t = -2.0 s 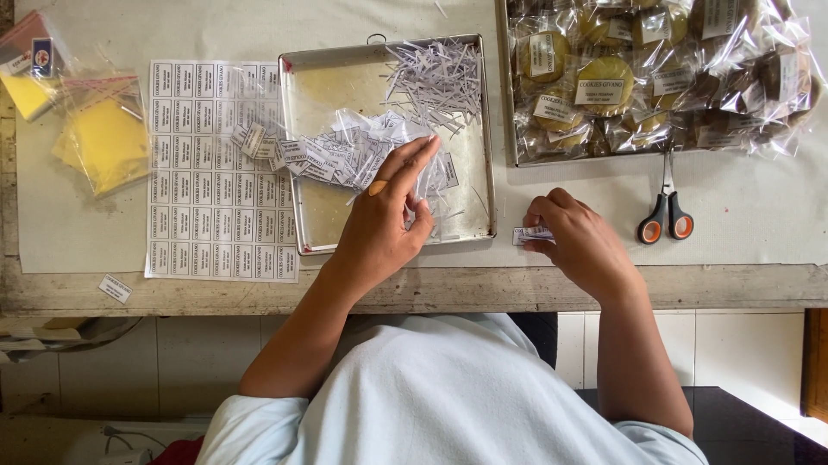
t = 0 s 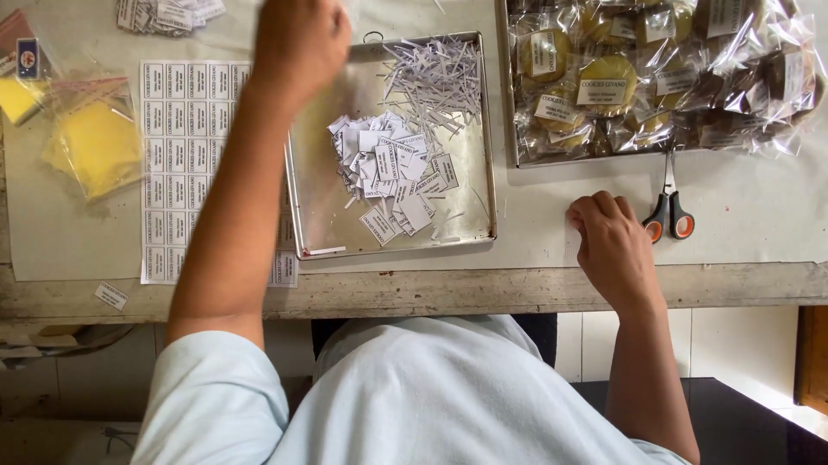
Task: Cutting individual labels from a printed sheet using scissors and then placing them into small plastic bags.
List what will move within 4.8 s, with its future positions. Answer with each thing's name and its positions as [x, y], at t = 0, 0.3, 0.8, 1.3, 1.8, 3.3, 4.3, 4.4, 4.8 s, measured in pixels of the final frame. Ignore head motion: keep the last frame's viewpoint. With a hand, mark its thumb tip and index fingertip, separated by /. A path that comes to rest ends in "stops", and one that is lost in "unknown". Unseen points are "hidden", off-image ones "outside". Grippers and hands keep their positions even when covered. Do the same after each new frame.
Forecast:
square metal tray with paper cuttings: [387, 146] [387, 146] [382, 146] [384, 153] [400, 179] stops
right hand: [596, 230]/[578, 222] [516, 207]/[518, 202] [511, 204]/[510, 204] [511, 208]/[508, 209] [506, 147]/[505, 152] [546, 118]/[535, 106] [445, 163]/[460, 128] [446, 152]/[462, 121] [456, 158]/[472, 149]

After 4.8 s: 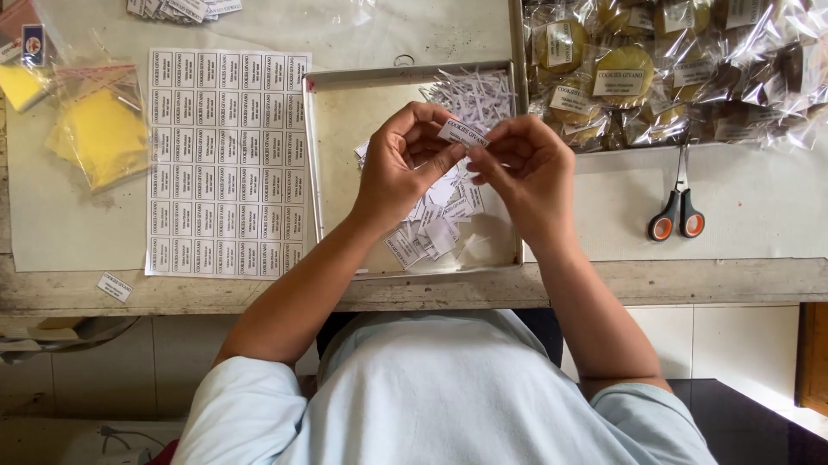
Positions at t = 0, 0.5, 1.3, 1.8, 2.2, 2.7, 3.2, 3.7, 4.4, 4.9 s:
black and orange scissors: [679, 195] [673, 201] [499, 159] [483, 162] [483, 162] [484, 158] [482, 156] [481, 155] [489, 146] [472, 156]
small printed paper label: [463, 137] [455, 142] [465, 125] [461, 134] [462, 135] [462, 135] [461, 134] [460, 133] [443, 126] [435, 111]
left hand: [462, 151]/[452, 120] [450, 159]/[427, 136] [464, 142]/[462, 117] [456, 140]/[457, 118] [456, 142]/[458, 119] [458, 142]/[458, 118] [457, 140]/[456, 118] [457, 139]/[455, 117] [445, 127]/[424, 91] [446, 126]/[439, 109]
right hand: [481, 147]/[497, 138] [665, 228]/[694, 223] [481, 214]/[480, 155] [479, 214]/[477, 189] [483, 212]/[479, 191] [476, 207]/[478, 191] [479, 201]/[481, 190] [473, 202]/[483, 190] [476, 196]/[470, 171] [468, 214]/[465, 192]

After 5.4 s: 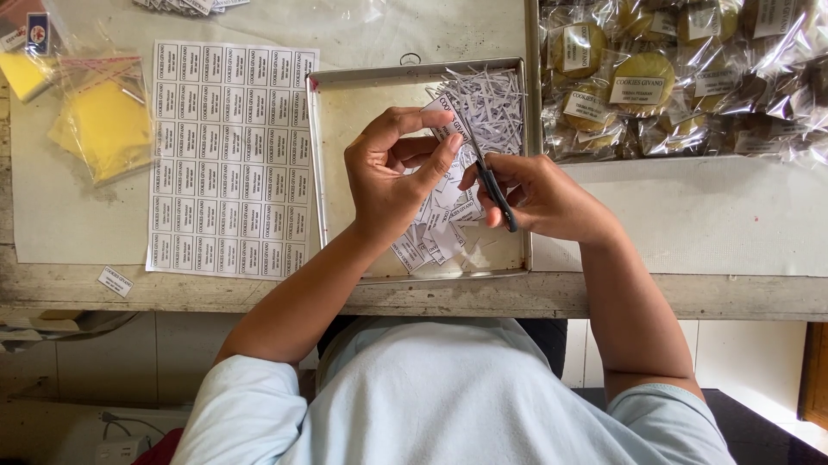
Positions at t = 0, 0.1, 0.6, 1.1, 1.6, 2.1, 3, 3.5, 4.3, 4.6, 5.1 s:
black and orange scissors: [481, 165] [481, 165] [483, 166] [483, 165] [484, 164] [484, 162] [568, 146] [558, 150] [476, 171] stops
small printed paper label: [445, 119] [445, 119] [447, 119] [446, 119] [445, 118] [445, 117] [478, 165] [479, 140] [445, 121] stops
left hand: [459, 141]/[449, 118] [459, 141]/[449, 118] [460, 143]/[450, 120] [460, 144]/[451, 119] [460, 144]/[449, 119] [460, 144]/[449, 117] [478, 180]/[470, 101] [477, 157]/[465, 148] [452, 141]/[441, 120] [456, 145]/[443, 120] [459, 148]/[445, 122]
right hand: [475, 224]/[477, 200] [475, 223]/[478, 200] [477, 224]/[480, 202] [477, 222]/[479, 199] [477, 219]/[488, 204] [479, 221]/[490, 206] [491, 156]/[521, 144] [478, 160]/[509, 155] [458, 229]/[460, 193] stops

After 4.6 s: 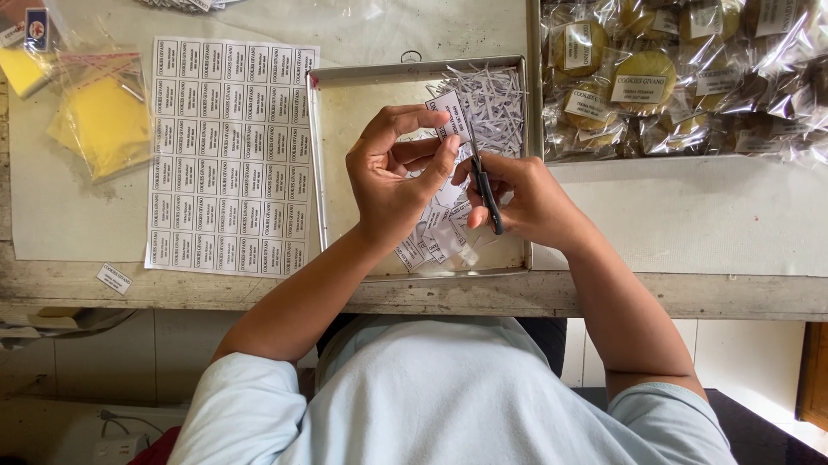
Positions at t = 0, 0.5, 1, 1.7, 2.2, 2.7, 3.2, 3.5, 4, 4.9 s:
black and orange scissors: [477, 167] [478, 164] [479, 163] [511, 157] [578, 138] [492, 164] [478, 170] stops
small printed paper label: [448, 118] [450, 119] [448, 117] [465, 118] [480, 152] [451, 134] stops
left hand: [458, 142]/[445, 117] [460, 145]/[447, 119] [459, 145]/[445, 117] [463, 139]/[399, 53] [472, 164]/[456, 99] [464, 141]/[457, 122] stops
right hand: [458, 224]/[465, 189] [459, 222]/[467, 188] [459, 218]/[467, 188] [500, 207]/[480, 172] [499, 148]/[524, 145] [461, 216]/[461, 171] [455, 228]/[459, 188] [455, 222]/[462, 188] stops

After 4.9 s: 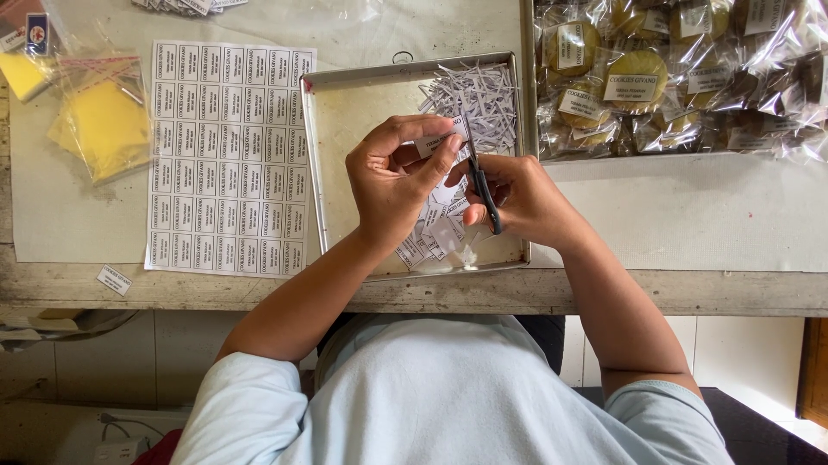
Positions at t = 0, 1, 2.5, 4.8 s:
clear plastic bag of cut labels: [201, 5] [201, 5] [201, 5] [54, 65]
black and orange scissors: [475, 167] [475, 167] [496, 159] [625, 178]
small printed paper label: [441, 136] [441, 137] [442, 137] [591, 201]
left hand: [458, 141]/[447, 123] [459, 142]/[447, 124] [456, 146]/[449, 126] [123, 100]/[44, 68]
right hand: [453, 223]/[459, 190] [454, 219]/[461, 190] [462, 200]/[469, 175] [610, 190]/[623, 185]

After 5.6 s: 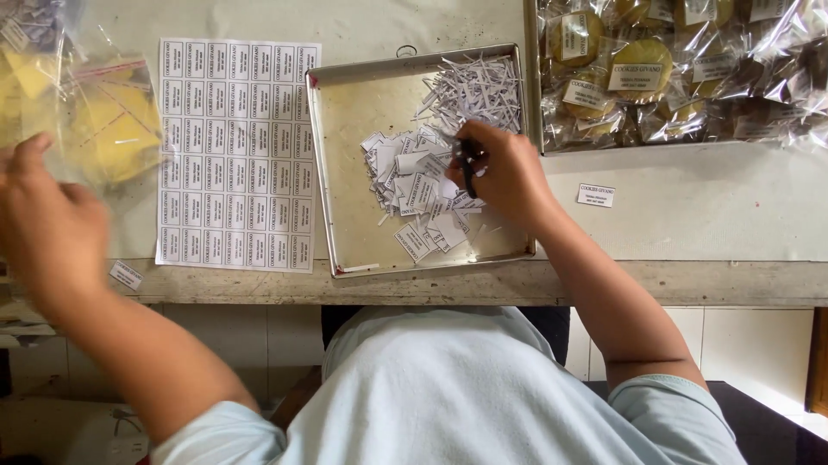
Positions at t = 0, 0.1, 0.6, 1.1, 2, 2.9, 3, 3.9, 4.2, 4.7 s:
black and orange scissors: [464, 155] [484, 154] [560, 164] [585, 149] [496, 209] [500, 205] [500, 203] [501, 199] [500, 197] [533, 164]
small printed paper label: [448, 189] [453, 185] [460, 169] [458, 158] stops
left hand: [69, 188]/[62, 141] [172, 174]/[167, 131] [471, 178]/[452, 136] [469, 156]/[441, 119] [470, 167]/[428, 131] [474, 163]/[428, 126] [473, 163]/[428, 125] [471, 159]/[426, 124] [472, 159]/[428, 125] [472, 166]/[433, 134]
right hand: [451, 172]/[456, 149] [454, 175]/[466, 155] [472, 175]/[509, 161] [490, 170]/[511, 149] [477, 263]/[485, 230] [472, 252]/[471, 212] [468, 250]/[472, 215] [468, 244]/[472, 220] [468, 241]/[473, 222] [482, 200]/[488, 177]

